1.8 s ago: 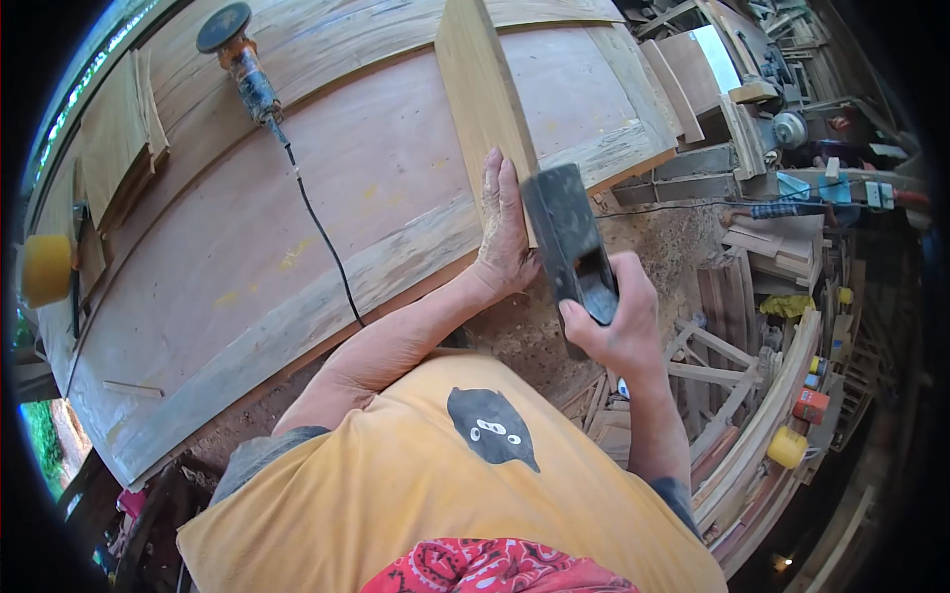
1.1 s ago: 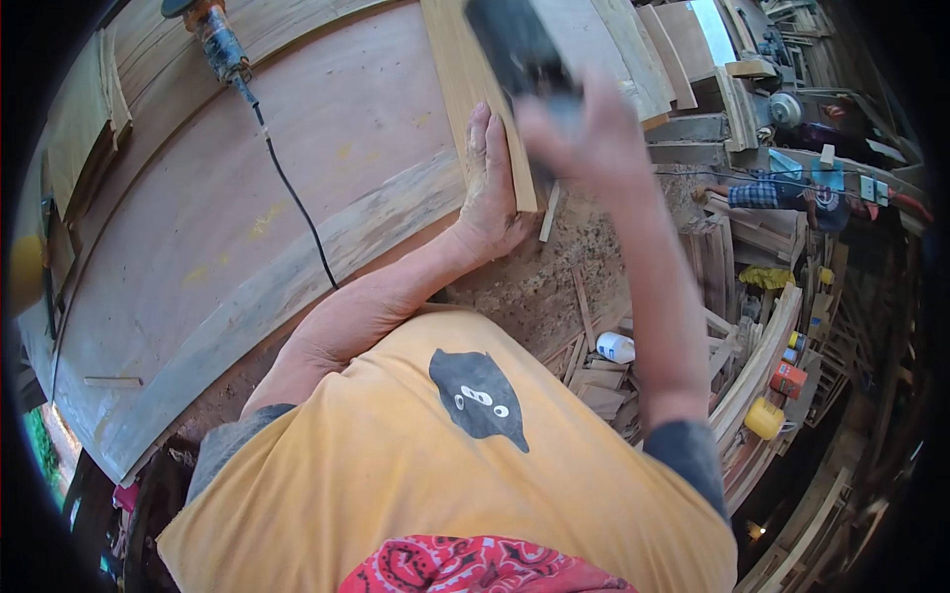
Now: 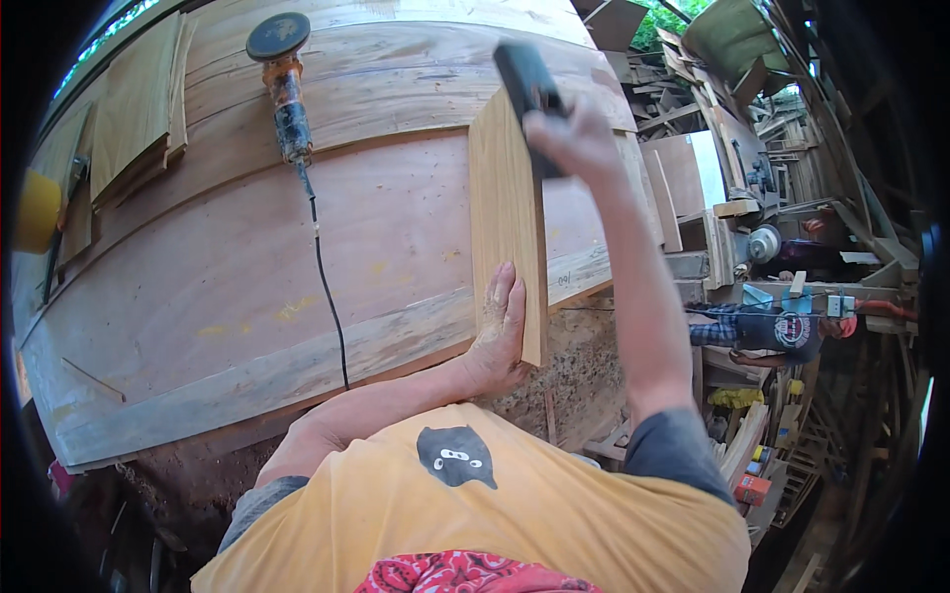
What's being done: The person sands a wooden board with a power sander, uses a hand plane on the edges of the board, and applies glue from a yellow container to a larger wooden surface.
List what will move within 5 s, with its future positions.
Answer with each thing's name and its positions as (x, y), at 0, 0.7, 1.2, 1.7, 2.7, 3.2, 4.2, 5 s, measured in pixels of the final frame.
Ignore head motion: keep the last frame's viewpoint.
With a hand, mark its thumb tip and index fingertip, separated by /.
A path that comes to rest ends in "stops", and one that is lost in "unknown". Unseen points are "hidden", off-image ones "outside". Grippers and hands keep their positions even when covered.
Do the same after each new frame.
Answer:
black hand plane: (531, 104) (542, 217) (539, 205) (547, 199) (540, 309) (541, 289) (526, 73) (600, 228)
light wooden board: (506, 219) (499, 224) (501, 233) (504, 228) (502, 202) (500, 187) (506, 216) (473, 187)
left hand: (531, 348)/(520, 275) (537, 336)/(514, 267) (533, 336)/(513, 269) (532, 330)/(508, 270) (543, 321)/(542, 281) (534, 327)/(517, 271) (538, 346)/(519, 277) (515, 298)/(486, 243)
right hand: (528, 121)/(551, 122) (542, 250)/(577, 231) (542, 252)/(579, 236) (542, 242)/(574, 234) (539, 357)/(573, 328) (537, 316)/(574, 288) (527, 90)/(554, 97) (613, 227)/(598, 222)

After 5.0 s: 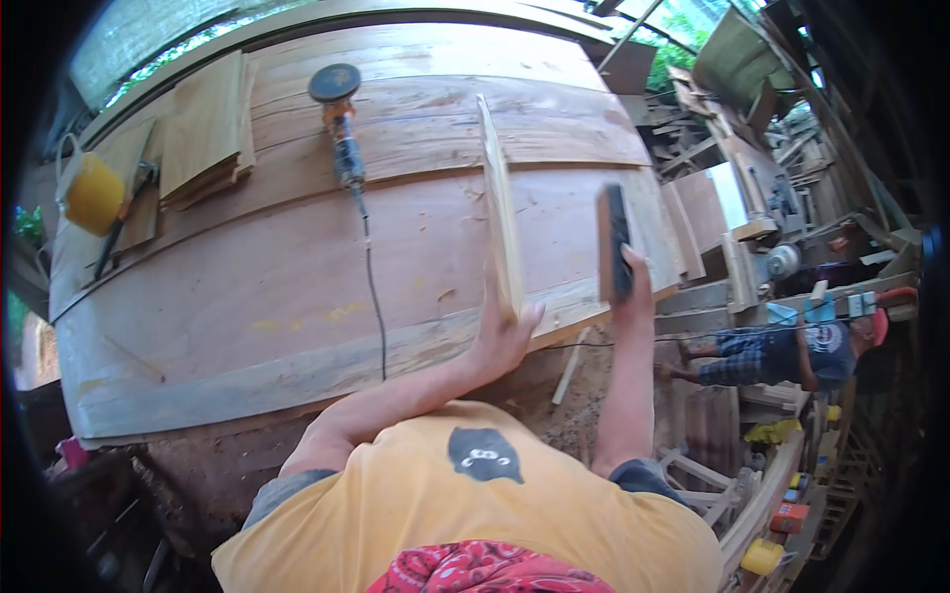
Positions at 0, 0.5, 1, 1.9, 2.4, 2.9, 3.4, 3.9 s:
black hand plane: (613, 245) (600, 349) (586, 351) (592, 366) (573, 345) (565, 214) (568, 138) (556, 119)
light wooden board: (499, 208) (497, 204) (510, 212) (549, 207) (535, 230) (532, 235) (536, 239) (538, 241)
left hand: (538, 302)/(512, 256) (491, 180)/(467, 159) (528, 181)/(513, 144) (571, 232)/(563, 191) (547, 296)/(551, 273) (550, 333)/(539, 273) (559, 340)/(540, 283) (564, 357)/(555, 287)
right hand: (624, 242)/(612, 240) (620, 351)/(597, 345) (607, 355)/(583, 347) (607, 369)/(591, 360) (574, 384)/(604, 365) (559, 237)/(595, 232) (556, 149)/(579, 159) (549, 127)/(576, 141)

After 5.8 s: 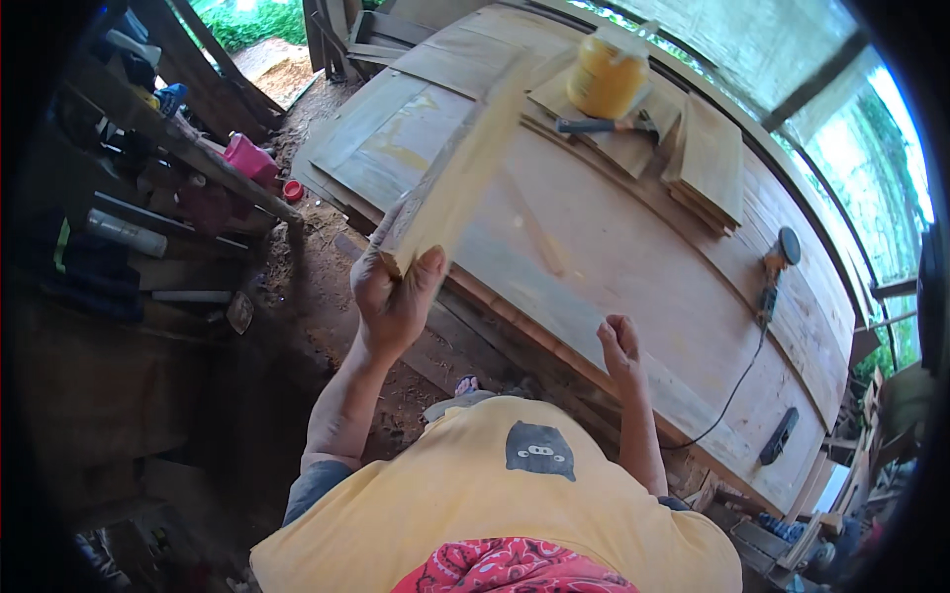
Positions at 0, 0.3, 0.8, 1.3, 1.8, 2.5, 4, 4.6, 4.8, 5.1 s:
light wooden board: (457, 170) (410, 142) (400, 146) (394, 138) (397, 140) (395, 126) stops
yellow glue container: (607, 74) (607, 74) (612, 81) (588, 64) (499, 47) (483, 61) (476, 63) stops
left hand: (439, 249)/(430, 221) (416, 203)/(416, 169) (380, 220)/(406, 196) (351, 213)/(381, 177) (387, 181)/(397, 152) (483, 34)/(489, 6) (487, 28)/(496, 8) (484, 27)/(491, 13) (492, 29)/(499, 14) (479, 28)/(491, 17)
right hand: (606, 324)/(607, 320) (587, 255)/(594, 253) (672, 47)/(683, 60) outside/(629, 7) outside (520, 46)/(510, 57) (520, 51)/(511, 61) (518, 51)/(508, 59) (515, 51)/(503, 58) (505, 58)/(491, 64)

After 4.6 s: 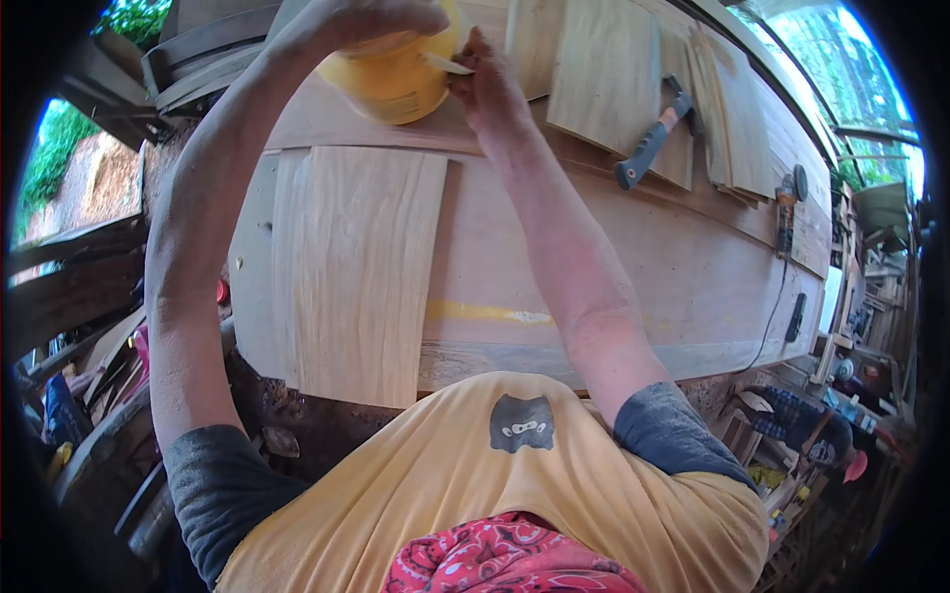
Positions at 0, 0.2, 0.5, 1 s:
left hand: (438, 20)/outside (443, 12)/outside (413, 19)/outside (396, 11)/outside
right hand: (477, 24)/(467, 45) (475, 28)/(453, 44) (463, 47)/(444, 69) (453, 49)/(435, 76)

